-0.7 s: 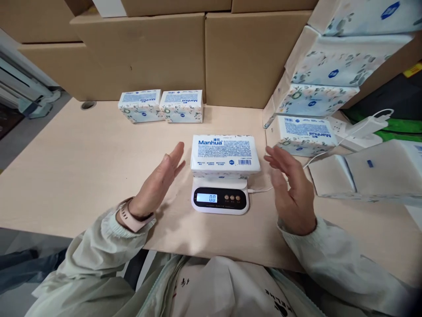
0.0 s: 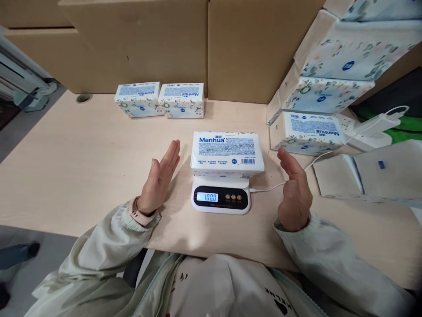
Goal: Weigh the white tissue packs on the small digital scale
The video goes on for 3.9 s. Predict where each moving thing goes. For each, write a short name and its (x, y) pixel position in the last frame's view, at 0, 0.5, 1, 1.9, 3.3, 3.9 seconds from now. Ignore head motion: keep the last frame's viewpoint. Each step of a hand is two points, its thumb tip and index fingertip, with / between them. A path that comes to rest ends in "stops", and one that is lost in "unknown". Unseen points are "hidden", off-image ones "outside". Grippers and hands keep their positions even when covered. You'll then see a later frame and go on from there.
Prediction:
right hand: (285, 182)/(287, 152) (287, 183)/(286, 152) (285, 185)/(285, 155) (285, 184)/(282, 155) (284, 185)/(274, 156) (282, 185)/(273, 157)

